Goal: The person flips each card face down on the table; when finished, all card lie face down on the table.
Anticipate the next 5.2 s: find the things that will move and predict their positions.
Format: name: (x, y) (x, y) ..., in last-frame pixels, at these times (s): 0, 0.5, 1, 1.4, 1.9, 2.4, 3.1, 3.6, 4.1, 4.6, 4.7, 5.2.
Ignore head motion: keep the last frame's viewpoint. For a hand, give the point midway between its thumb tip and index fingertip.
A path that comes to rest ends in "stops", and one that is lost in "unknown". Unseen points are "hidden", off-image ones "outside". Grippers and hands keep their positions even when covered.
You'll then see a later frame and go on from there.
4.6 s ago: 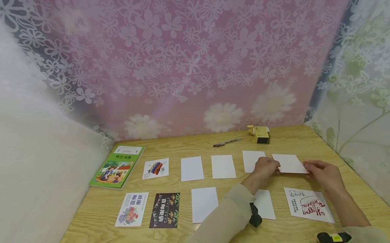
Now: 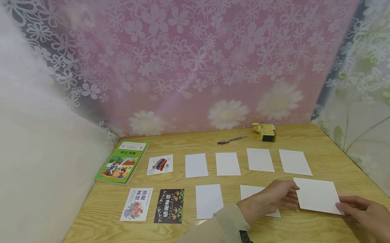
black card with Chinese lettering: (169, 206) (169, 206) (169, 206) (169, 206) (169, 206) (169, 206) (169, 204) (169, 199) (166, 191) (166, 190) (166, 191) (166, 201)
left hand: (303, 190) (304, 193) (299, 192) (264, 178) (200, 169) (159, 182) (154, 191) (154, 189) (151, 185) (152, 186) (152, 187) (151, 193)

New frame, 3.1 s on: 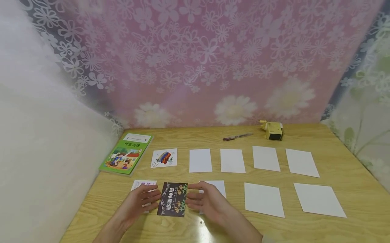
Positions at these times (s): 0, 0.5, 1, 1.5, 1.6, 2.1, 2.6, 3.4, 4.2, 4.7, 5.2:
black card with Chinese lettering: (173, 199) (172, 194) (170, 186) (171, 185) (170, 186) (169, 196) (172, 201) stops
white card with flower bouquet: (141, 193) (141, 193) (141, 193) (141, 193) (141, 193) (141, 193) (141, 193) (141, 193) (141, 193) (133, 198) (131, 197)
left hand: (157, 185) (158, 183) (155, 179) (156, 180) (156, 182) (155, 187) (157, 190) (140, 184) (125, 184) (124, 185) (121, 186)
right hand: (196, 185) (195, 183) (191, 179) (191, 182) (191, 183) (191, 189) (189, 192) (177, 188) (159, 189) (155, 193) (151, 193)

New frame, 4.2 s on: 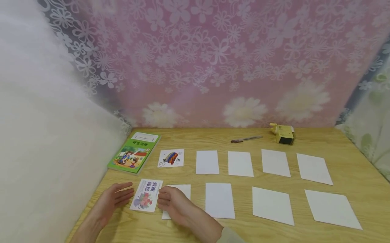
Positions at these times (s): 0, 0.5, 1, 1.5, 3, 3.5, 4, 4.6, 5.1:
white card with flower bouquet: (146, 195) (140, 198) (138, 196) (136, 195) (140, 195) stops
left hand: (132, 183) (131, 184) (128, 184) (127, 182) (125, 190) (128, 190) (137, 172) (153, 152) (159, 151)
right hand: (165, 190) (161, 193) (157, 193) (155, 192) (154, 198) (156, 198) (172, 173) (189, 150) (190, 149)

